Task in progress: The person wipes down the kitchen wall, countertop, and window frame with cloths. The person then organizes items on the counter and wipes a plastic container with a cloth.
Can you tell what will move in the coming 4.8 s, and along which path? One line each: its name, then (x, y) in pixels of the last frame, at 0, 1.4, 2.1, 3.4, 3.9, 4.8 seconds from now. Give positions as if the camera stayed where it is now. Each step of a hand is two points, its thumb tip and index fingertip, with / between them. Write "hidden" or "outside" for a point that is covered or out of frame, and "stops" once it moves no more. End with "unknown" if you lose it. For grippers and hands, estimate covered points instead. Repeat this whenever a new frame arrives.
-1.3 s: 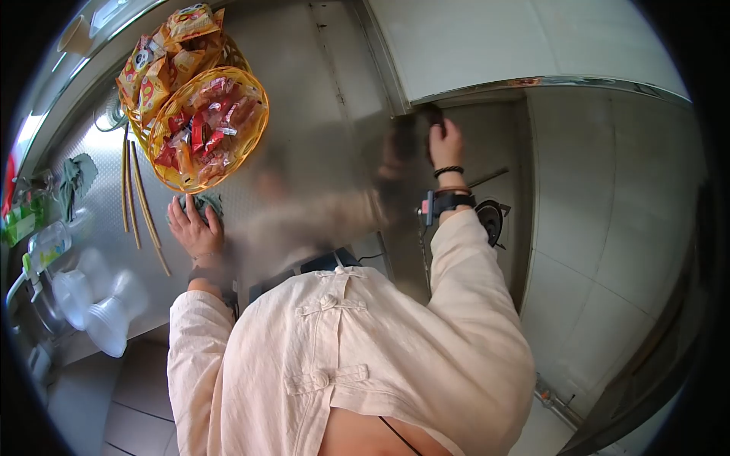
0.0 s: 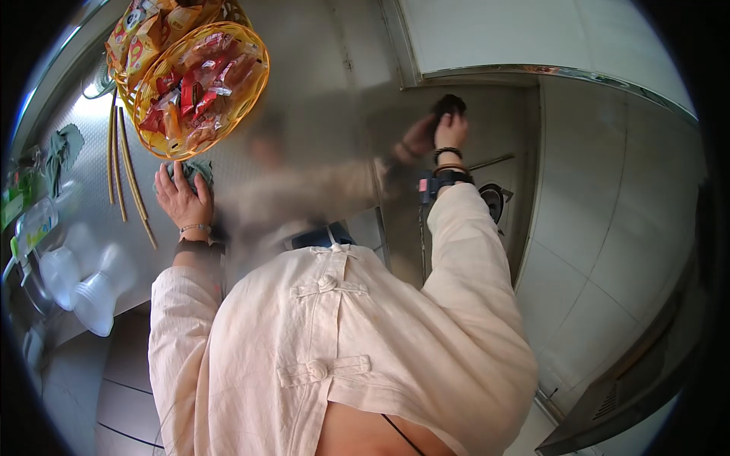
dark brown cloth: (448, 107) (240, 197) (291, 135) hidden hidden hidden
green cloth: (195, 172) (195, 172) (195, 172) (186, 169) (196, 156) (196, 156)
stacked yellow snack baskets: (186, 68) (186, 68) (189, 62) (272, 38) (357, 7) outside
right hand: (444, 114)/(453, 105) (257, 204)/(240, 197) (298, 112)/(297, 100) (357, 53)/(342, 52) (405, 81)/(395, 78) unknown

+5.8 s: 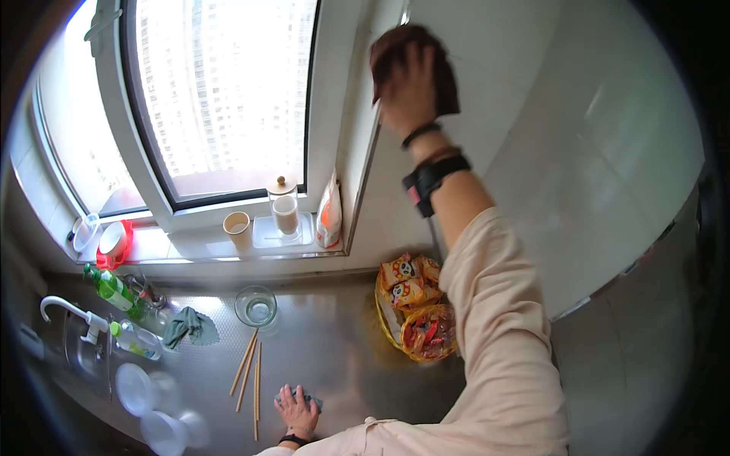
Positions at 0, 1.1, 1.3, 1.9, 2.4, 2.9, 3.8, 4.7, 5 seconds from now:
dark brown cloth: (413, 63) (482, 150) (409, 210) (388, 213) (412, 221) (390, 111) (355, 73) (365, 72) (359, 113)
right hand: (374, 87)/(380, 63) (456, 144)/(468, 136) (395, 201)/(404, 195) (376, 226)/(378, 217) (406, 195)/(412, 195) (363, 126)/(364, 112) (356, 108)/(362, 100) (358, 93)/(357, 88) (357, 114)/(351, 117)

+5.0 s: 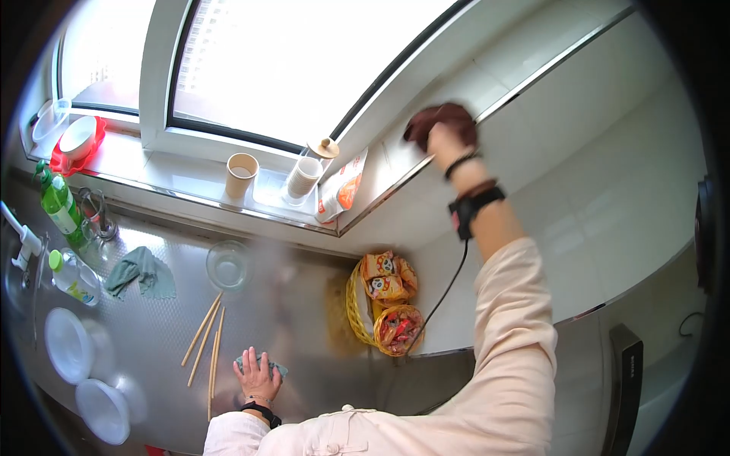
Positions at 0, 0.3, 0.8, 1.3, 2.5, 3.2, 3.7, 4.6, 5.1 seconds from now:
dark brown cloth: (441, 123) (420, 150) (377, 286) (347, 283) (380, 410) (336, 412) (282, 339) (290, 369) (295, 385)
green cloth: (267, 367) (267, 367) (267, 367) (267, 367) (267, 367) (267, 367) (247, 378) (307, 417) (339, 429)
white and orange pouch: (341, 188) (341, 188) (341, 188) (341, 188) (399, 371) (390, 381) stops
right hand: (439, 123)/(432, 122) (410, 155)/(412, 155) (410, 267)/(388, 254) (344, 233)/(354, 229) (409, 390)/(411, 385) (362, 403)/(364, 393) (283, 368)/(284, 353) (344, 440)/(336, 413) (363, 442)/(362, 438)

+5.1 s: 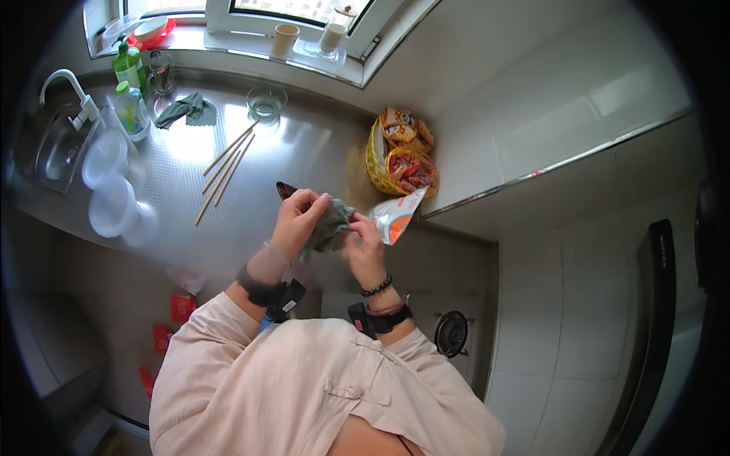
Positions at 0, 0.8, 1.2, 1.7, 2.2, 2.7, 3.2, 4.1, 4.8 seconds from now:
green cloth: (327, 225) (298, 137) (406, 10) outside (398, 6) outside outside (385, 28) (358, 61)
left hand: (327, 199)/(324, 209) (285, 161)/(285, 146) (269, 187)/(266, 170) stops
right hand: (346, 232)/(347, 230) (325, 142)/(306, 135) outside (413, 9)/(418, 6) (400, 17)/(405, 16) outside outside (387, 40)/(387, 35) (359, 73)/(363, 74)

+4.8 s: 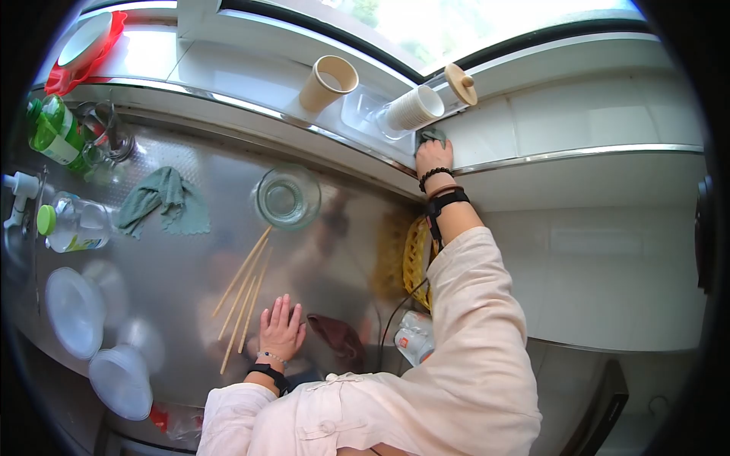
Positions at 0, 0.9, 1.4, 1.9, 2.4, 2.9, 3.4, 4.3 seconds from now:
green cloth: (430, 137) (661, 127) (525, 100) (434, 148) (544, 143) (545, 98) (434, 133) (637, 132)
right hand: (424, 151)/(426, 150) (647, 123)/(652, 115) (514, 116)/(521, 104) (431, 165)/(432, 156) (561, 147)/(559, 133) (541, 104)/(543, 95) (430, 148)/(431, 144) (625, 134)/(634, 125)

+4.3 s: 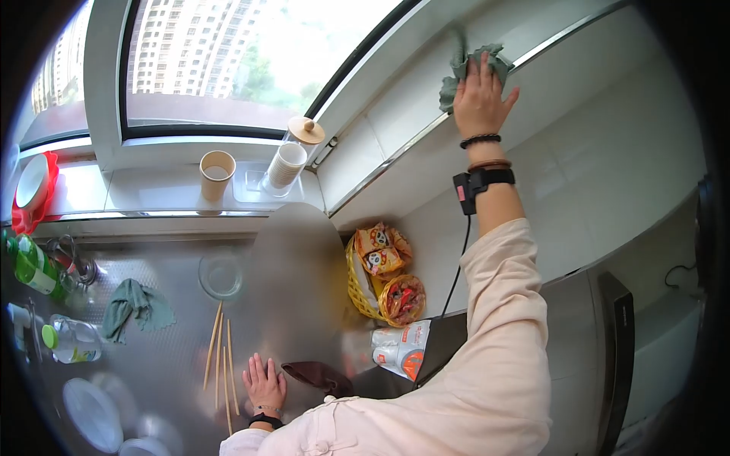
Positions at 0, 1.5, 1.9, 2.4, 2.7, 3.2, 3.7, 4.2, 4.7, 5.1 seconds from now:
green cloth: (473, 74) (342, 279) (393, 358) (362, 381) (349, 374) stops
clear cup holder with wooden lid: (291, 158) (291, 158) (291, 158) (291, 158) (291, 158) (291, 158) (309, 147) (143, 323) (142, 345) (165, 361)
left hand: (280, 377)/(269, 361) (278, 375)/(268, 359) (279, 377)/(270, 362) (277, 366)/(270, 356) (297, 307)/(287, 292) (321, 172)/(269, 132) (327, 171)/(289, 144) (175, 315)/(136, 316) (165, 334)/(130, 348) (213, 339)/(181, 340)
right hand: (462, 84)/(468, 70) (356, 271)/(343, 263) (433, 344)/(415, 334) (357, 388)/(354, 384) (338, 389)/(343, 383) (336, 389)/(343, 380) (336, 389)/(341, 385) (337, 387)/(342, 387) (337, 387)/(341, 385) (336, 388)/(342, 378)

